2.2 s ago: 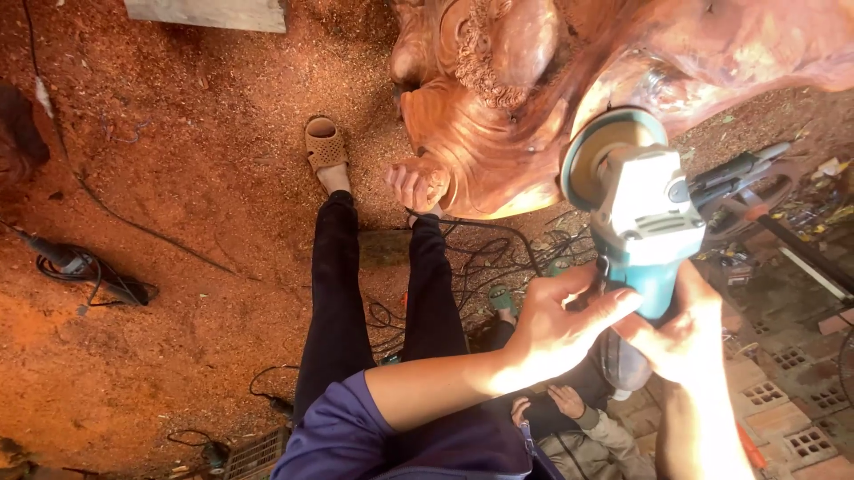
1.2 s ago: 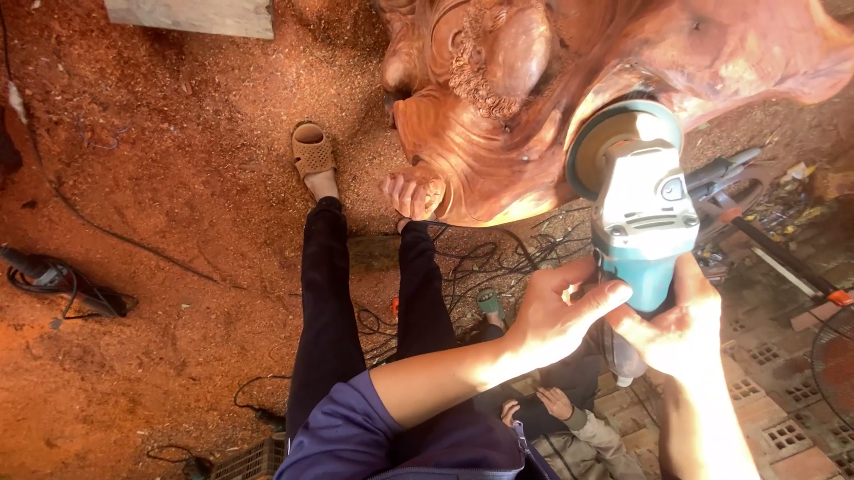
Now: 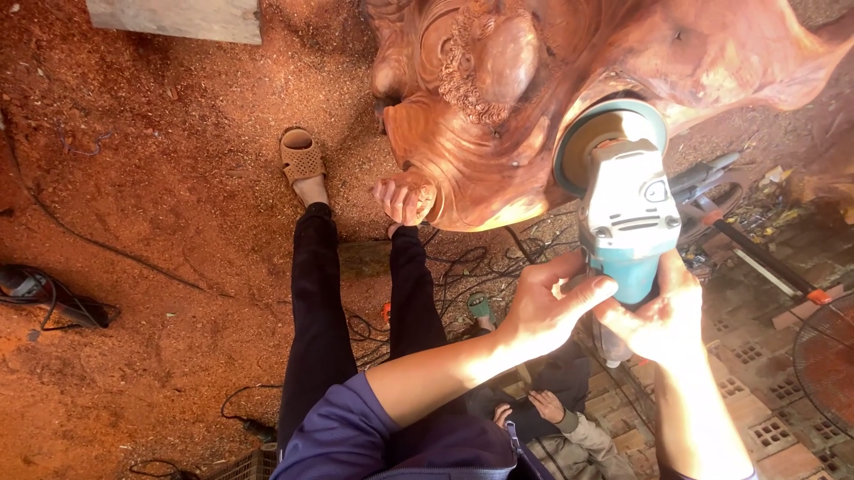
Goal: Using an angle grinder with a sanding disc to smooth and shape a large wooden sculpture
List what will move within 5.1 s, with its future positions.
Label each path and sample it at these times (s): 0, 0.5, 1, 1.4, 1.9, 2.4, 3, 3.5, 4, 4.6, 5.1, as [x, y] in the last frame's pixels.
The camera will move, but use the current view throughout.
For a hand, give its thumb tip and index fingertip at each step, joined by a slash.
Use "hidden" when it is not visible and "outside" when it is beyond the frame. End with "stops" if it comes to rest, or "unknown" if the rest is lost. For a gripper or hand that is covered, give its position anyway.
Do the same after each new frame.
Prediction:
teal angle grinder with sanding disc: [627, 237] [633, 220] [662, 209] [646, 210] [595, 190] [658, 138] [685, 162] [692, 162] [677, 173] [680, 123] [588, 172]
left hand: [605, 291]/[614, 266] [607, 271]/[615, 264] [643, 261]/[647, 261] [645, 254]/[648, 240] [608, 237]/[610, 241] [675, 182]/[678, 183] [634, 17]/outside [540, 14]/outside outside outside [592, 210]/[568, 176]
right hand: [600, 299]/[628, 249] [604, 286]/[637, 224] [630, 278]/[663, 244] [634, 278]/[649, 225] [615, 250]/[614, 174] [678, 197]/[670, 126] [681, 189]/[668, 155] [685, 184]/[671, 153] [679, 187]/[665, 162] [667, 155]/[662, 117] [560, 213]/[579, 174]

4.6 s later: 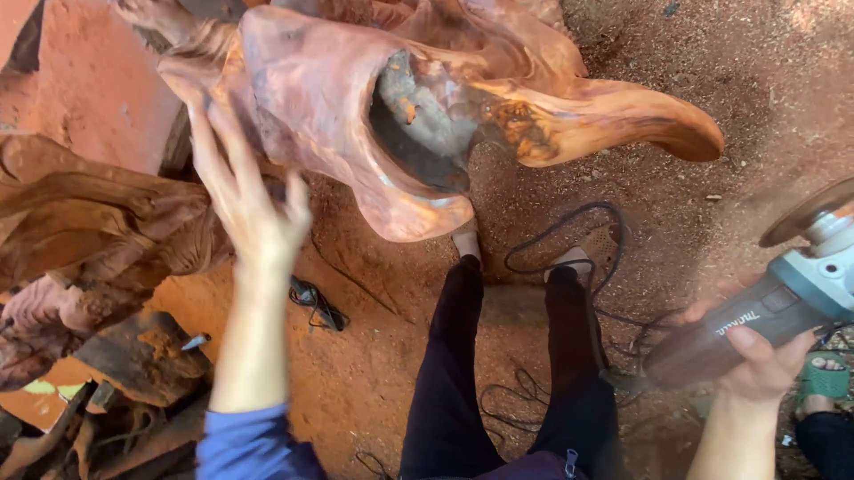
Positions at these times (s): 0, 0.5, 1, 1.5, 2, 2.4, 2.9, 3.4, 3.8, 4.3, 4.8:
teal angle grinder with sanding disc: [787, 296] [594, 326] [542, 311] [534, 266] [559, 242] [546, 235] [537, 222] [545, 230] [577, 234] [562, 237] [576, 230]
left hand: [297, 157]/[220, 113] [560, 373]/[559, 325] [528, 337]/[531, 314] [519, 298]/[536, 287] [544, 279]/[569, 290] [532, 271]/[564, 286] [526, 264]/[560, 263] [536, 268]/[557, 281] [569, 268]/[577, 272] [563, 275]/[572, 288] [575, 269]/[581, 285]
right hand: [738, 336]/[763, 279] [560, 355]/[601, 320] [517, 330]/[552, 309] [526, 322]/[574, 268] [560, 309]/[605, 237] [571, 304]/[595, 227] [564, 293]/[595, 210] [574, 301]/[597, 227] [568, 299]/[605, 238] [554, 303]/[588, 250] [560, 298]/[591, 252]

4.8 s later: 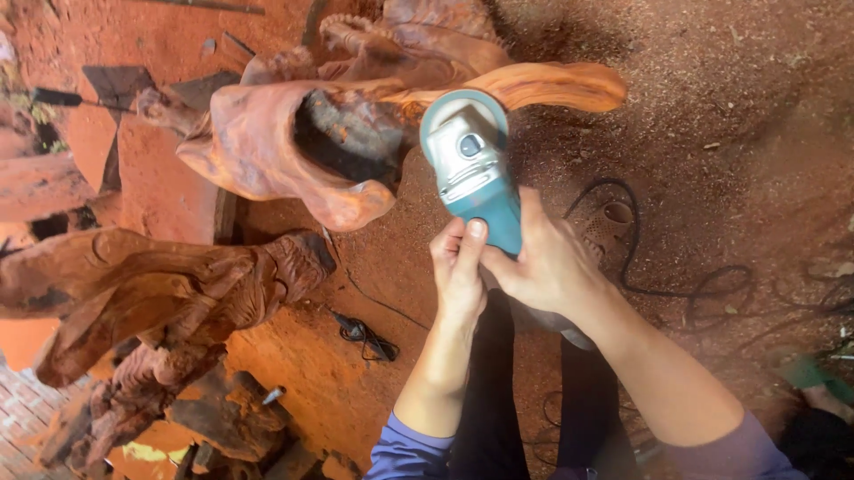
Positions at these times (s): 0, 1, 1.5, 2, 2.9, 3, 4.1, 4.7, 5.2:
teal angle grinder with sanding disc: [480, 189] [595, 165] [517, 195] [515, 220] [585, 228] [533, 245] [432, 250] [434, 250] [438, 263]
left hand: [481, 222]/[493, 236] [593, 188]/[573, 202] [524, 225]/[533, 238] [518, 246]/[522, 258] [588, 278]/[571, 250] [525, 274]/[534, 289] [424, 284]/[465, 261] [434, 283]/[478, 259] [416, 295]/[450, 280]
right hand: [478, 251]/[509, 208] [567, 207]/[574, 183] [499, 258]/[538, 204] [510, 274]/[544, 215] [561, 285]/[579, 236] [524, 292]/[555, 252] [447, 267]/[459, 231] [453, 271]/[443, 233] [447, 252]/[446, 229]

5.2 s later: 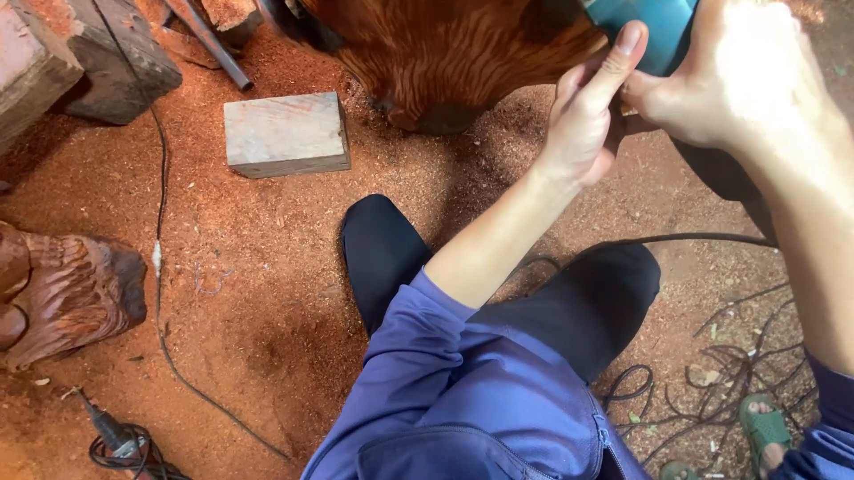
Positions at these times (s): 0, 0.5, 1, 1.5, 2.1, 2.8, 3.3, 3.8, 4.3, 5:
teal angle grinder with sanding disc: [654, 29] [712, 150] [639, 18] outside [654, 30] [640, 88] [663, 48] [693, 33] [671, 33] [679, 16]
left hand: [628, 47]/[658, 58] [630, 41]/[664, 39] [616, 10]/outside [604, 30]/[635, 36] [642, 74]/[664, 79] [637, 126]/[661, 123] [657, 86]/[670, 96] [677, 67]/[688, 87] [645, 66]/[674, 75] [639, 50]/[677, 42]
right hand: [628, 56]/outside [611, 78]/[603, 99] unknown

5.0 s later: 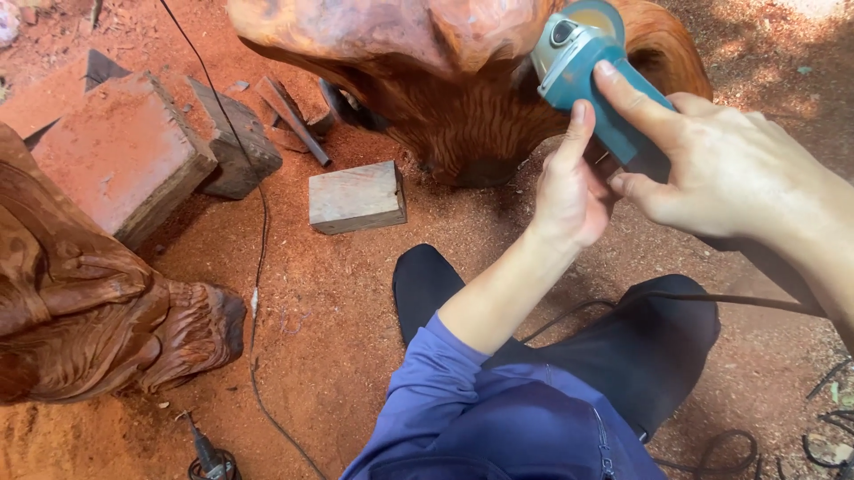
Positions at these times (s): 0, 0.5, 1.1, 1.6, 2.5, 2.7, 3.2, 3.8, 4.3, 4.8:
teal angle grinder with sanding disc: [603, 88] [571, 140] [579, 135] [570, 150] [583, 146] [567, 162] [615, 135] [643, 122] [630, 144] [600, 187]
left hand: [576, 113]/[615, 105] [546, 161]/[590, 144] [557, 160]/[599, 139] [543, 178]/[576, 160] [553, 178]/[586, 172] [552, 177]/[579, 192] [604, 159]/[612, 185] [644, 138]/[652, 167] [637, 156]/[639, 182] [588, 240]/[565, 198]
right hand: [640, 183]/[611, 74] [603, 221]/[561, 128] [617, 226]/[577, 123] [588, 245]/[573, 147] [587, 243]/[593, 152] [582, 250]/[575, 172] [618, 232]/[643, 141] [645, 218]/[670, 119] [618, 226]/[657, 141] [576, 256]/[584, 193]

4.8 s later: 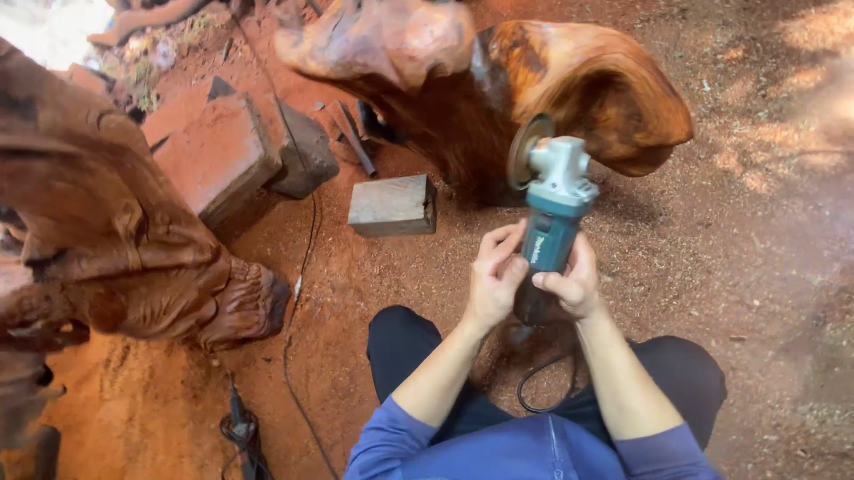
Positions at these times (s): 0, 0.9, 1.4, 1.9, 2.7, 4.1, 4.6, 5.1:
teal angle grinder with sanding disc: [554, 216] [530, 160] [526, 156] [520, 157] [519, 160] [525, 159] [525, 147] [543, 135]
left hand: [533, 261]/[520, 224] [581, 262]/[548, 234] [581, 262]/[544, 238] [572, 265]/[538, 237] [561, 265]/[533, 237] [548, 268]/[525, 231] [564, 244]/[542, 216] [620, 230]/[573, 204]
right hand: [532, 279]/[547, 223] [520, 187]/[551, 103] [516, 189]/[545, 101] [513, 190]/[539, 104] [511, 189]/[530, 125] [507, 190]/[548, 121] [499, 185]/[564, 93] [531, 178]/[564, 80]

